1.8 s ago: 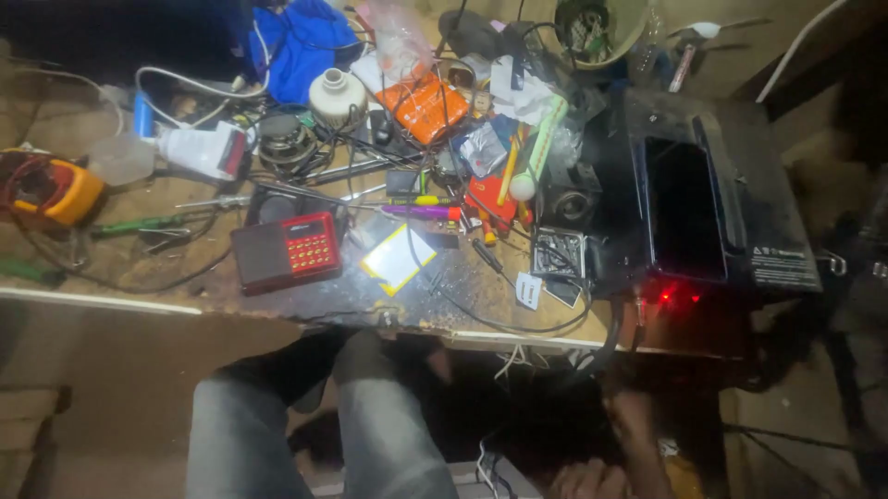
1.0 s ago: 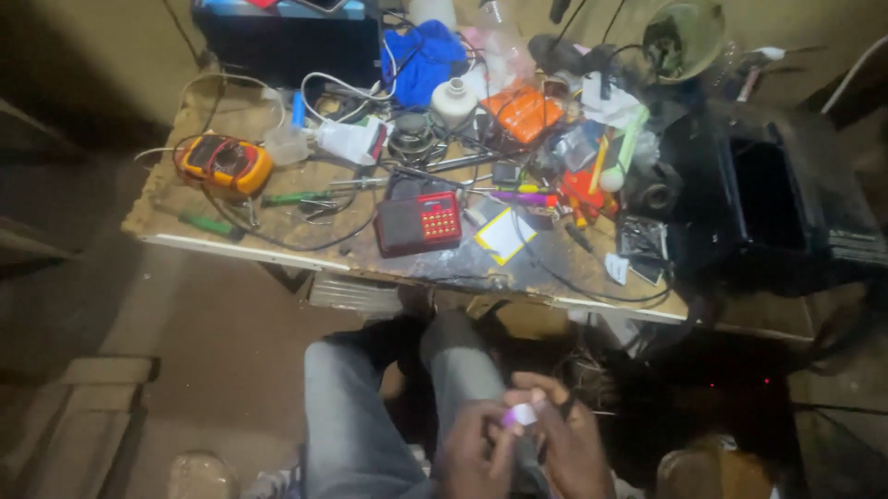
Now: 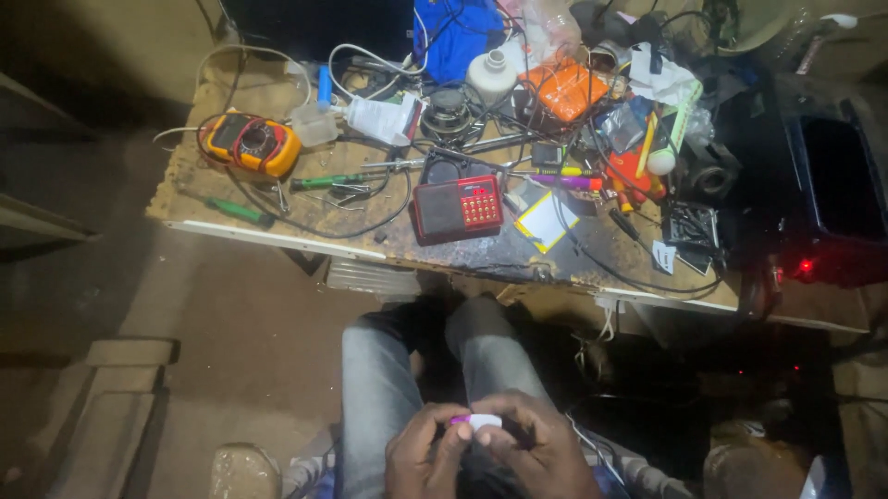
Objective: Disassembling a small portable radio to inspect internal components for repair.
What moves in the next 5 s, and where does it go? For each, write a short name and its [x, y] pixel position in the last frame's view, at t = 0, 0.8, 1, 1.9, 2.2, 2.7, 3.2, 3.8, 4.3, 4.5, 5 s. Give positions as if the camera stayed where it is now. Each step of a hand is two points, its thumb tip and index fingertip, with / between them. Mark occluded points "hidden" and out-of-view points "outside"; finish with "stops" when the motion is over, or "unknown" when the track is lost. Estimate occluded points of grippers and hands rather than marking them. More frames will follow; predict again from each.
white USB card reader: [483, 423] [507, 393] [495, 383] [482, 348] [472, 342] [457, 269] [472, 142] [451, 148] stops
purple plastic cap: [459, 421] [450, 410] [394, 302] [351, 227] stops
black tweezers: hidden [554, 393] [547, 388] hidden hidden hidden [622, 248] stops
left hand: [465, 425]/[468, 417] [452, 402]/[460, 396] [395, 312]/[398, 309] [484, 348]/[487, 346] [473, 344]/[470, 339] [459, 274]/[463, 270] [474, 151]/[467, 147] [459, 154]/[448, 144] [450, 155]/[432, 150] stops
right hand: [481, 430]/[475, 416] [516, 391]/[505, 384] [506, 383]/[498, 377] [493, 353]/[491, 350] [597, 273]/[587, 262] [595, 224]/[594, 217] [516, 200]/[521, 187] [517, 202]/[518, 190] [515, 206]/[518, 191] stops

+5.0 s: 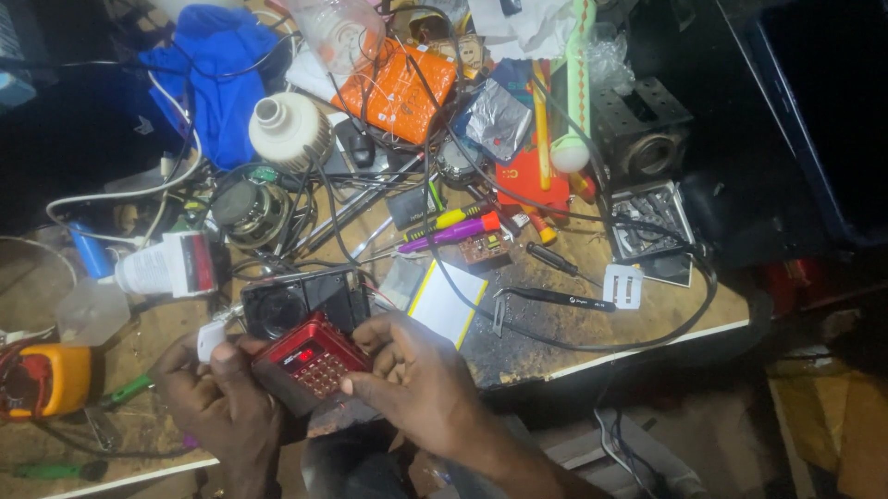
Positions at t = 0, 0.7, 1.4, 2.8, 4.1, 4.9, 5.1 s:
red portable radio front half: [302, 365] [304, 372] [316, 363] [310, 364] [312, 379] [331, 425] [337, 427]
white USB card reader: [212, 340] [217, 338] [229, 332] [245, 469] [240, 445] [248, 470] [260, 475]
left hand: [221, 346]/[207, 341] [227, 343]/[210, 342] [237, 337]/[222, 326] [242, 460]/[243, 432] [274, 426]/[252, 398] [275, 451]/[272, 429] [280, 465]/[283, 434]
right hand: [347, 384]/[359, 341] [357, 388]/[362, 342] [420, 433]/[413, 423] [312, 383]/[320, 342] [346, 388]/[347, 358] [359, 396]/[357, 387] [365, 398]/[366, 388]

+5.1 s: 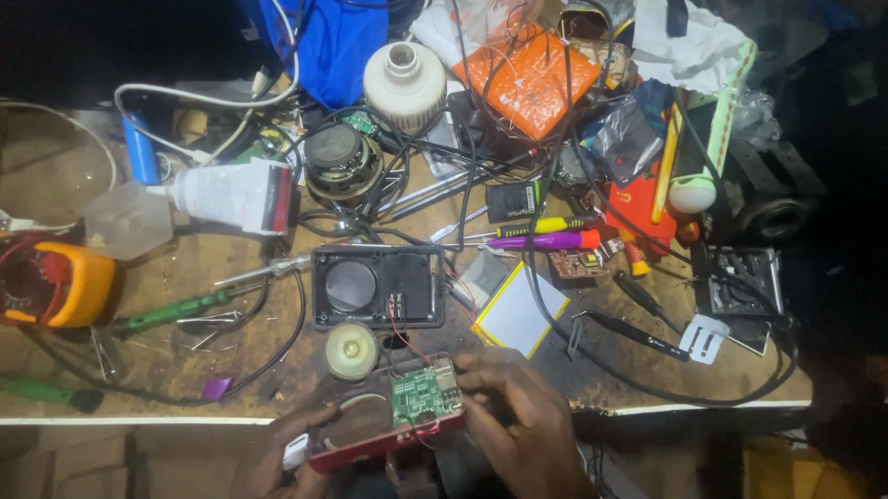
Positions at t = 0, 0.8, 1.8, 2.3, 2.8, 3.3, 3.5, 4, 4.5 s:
red portable radio front half: [386, 416] [389, 419] [375, 387] [371, 341] [357, 355] [343, 361] stops
white USB card reader: [296, 452] [298, 464] [288, 430] [330, 498] outside outside outside outside outside
left hand: [320, 445]/[325, 411] [345, 423]/[336, 428] [319, 419]/[305, 363] [350, 487]/[360, 456] outside outside outside outside/[260, 494] outside
right hand: [458, 398]/[462, 387] [461, 404]/[471, 403] [439, 395]/[440, 349] [412, 351]/[410, 310] [403, 403]/[416, 391] [380, 385]/[381, 367] [365, 372]/[365, 360] [363, 337]/[364, 331] [211, 445]/[213, 439]

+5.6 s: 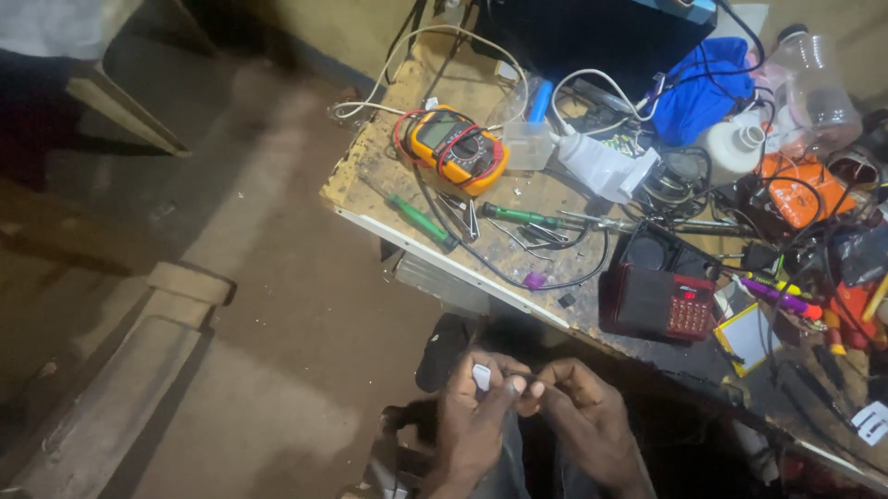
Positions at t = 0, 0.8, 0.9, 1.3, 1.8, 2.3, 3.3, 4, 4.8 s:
white USB card reader: [481, 376] [491, 390] [505, 401] [535, 417] [498, 258] [549, 408] [564, 416] [566, 413] [577, 405]
black SD card adapter: [529, 381] [532, 374] [536, 377] [551, 378] [548, 304] [546, 238] stops
left hand: [518, 379]/[503, 388] [521, 378]/[507, 387] [530, 381]/[517, 390] [549, 384]/[545, 401] [515, 262]/[507, 258] [558, 425]/[559, 403] [572, 417]/[582, 421] [571, 412]/[581, 408] [584, 406]/[593, 399]
right hand: [539, 387]/[535, 393] [550, 388]/[538, 379] [546, 389]/[539, 384] [551, 390]/[548, 383] [609, 392]/[611, 394] [616, 401]/[609, 395] [600, 418]/[587, 417] [594, 410]/[590, 408] [596, 413]/[591, 402]

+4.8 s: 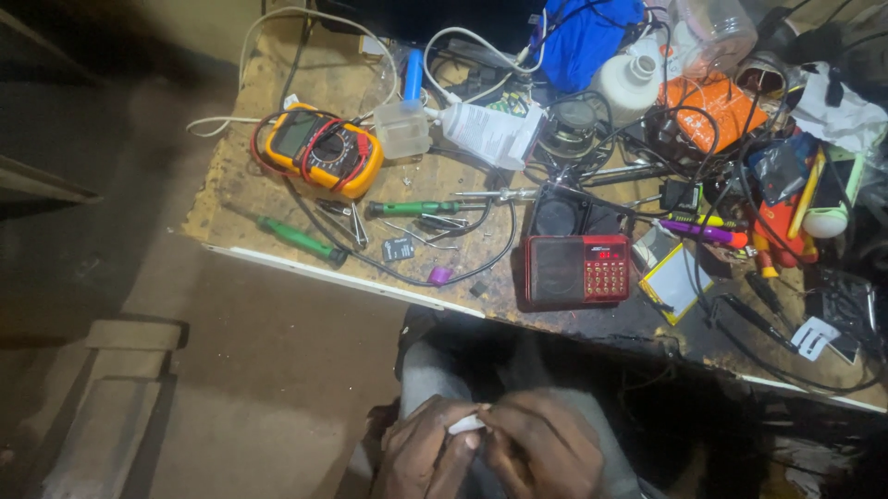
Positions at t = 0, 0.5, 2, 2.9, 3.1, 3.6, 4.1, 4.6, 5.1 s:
white USB card reader: [465, 424] [460, 414] [458, 408] [453, 416] stops
left hand: [468, 427]/[487, 410] [465, 423]/[479, 408] [459, 415]/[473, 397] [450, 423]/[472, 403] [459, 428]/[468, 402] [461, 424]/[458, 391] [456, 422]/[458, 389] [440, 421]/[465, 408] [436, 418]/[459, 416]
right hand: [483, 431]/[481, 417] [488, 422]/[485, 403] [495, 426]/[479, 399] [496, 404]/[495, 405] [486, 408]/[482, 395] [477, 407]/[477, 392] [472, 415]/[473, 395] [477, 407]/[471, 404] [468, 405]/[462, 407]

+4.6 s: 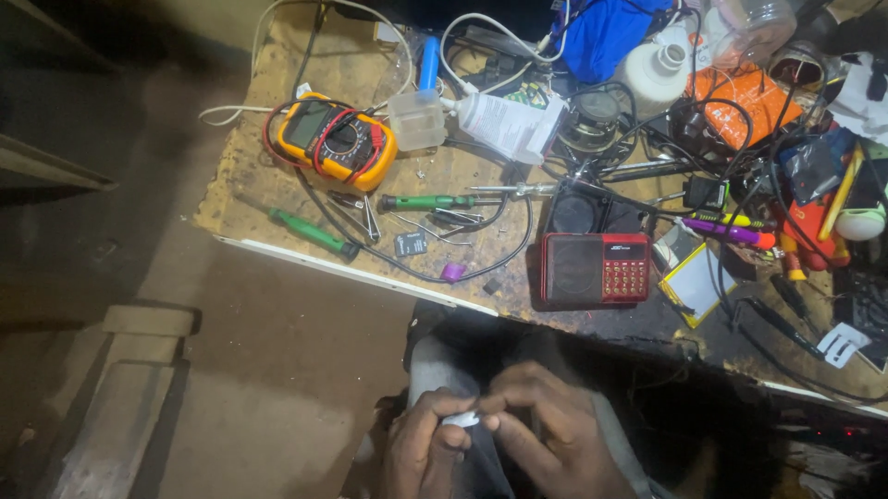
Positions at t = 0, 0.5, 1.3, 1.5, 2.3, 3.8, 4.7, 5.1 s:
red portable radio front half: [595, 269] [595, 269] [595, 269] [595, 269] [595, 269] [620, 268] [599, 273] [596, 274]
white USB card reader: [461, 419] [459, 416] [446, 406] [454, 409] [499, 419] [736, 304] [745, 290] [759, 287]
left hand: [450, 428]/[474, 412] [444, 424]/[467, 420] [435, 413]/[460, 411] [432, 409]/[461, 417] [480, 411]/[499, 430] [610, 309]/[630, 223] [606, 312]/[617, 231] [605, 314]/[613, 230]
right hand: [487, 416]/[482, 411] [478, 412]/[472, 414] [469, 425]/[458, 404] [472, 422]/[466, 382] [514, 428]/[514, 412] [741, 318]/[737, 296] [749, 298]/[745, 277] [764, 296]/[753, 273]

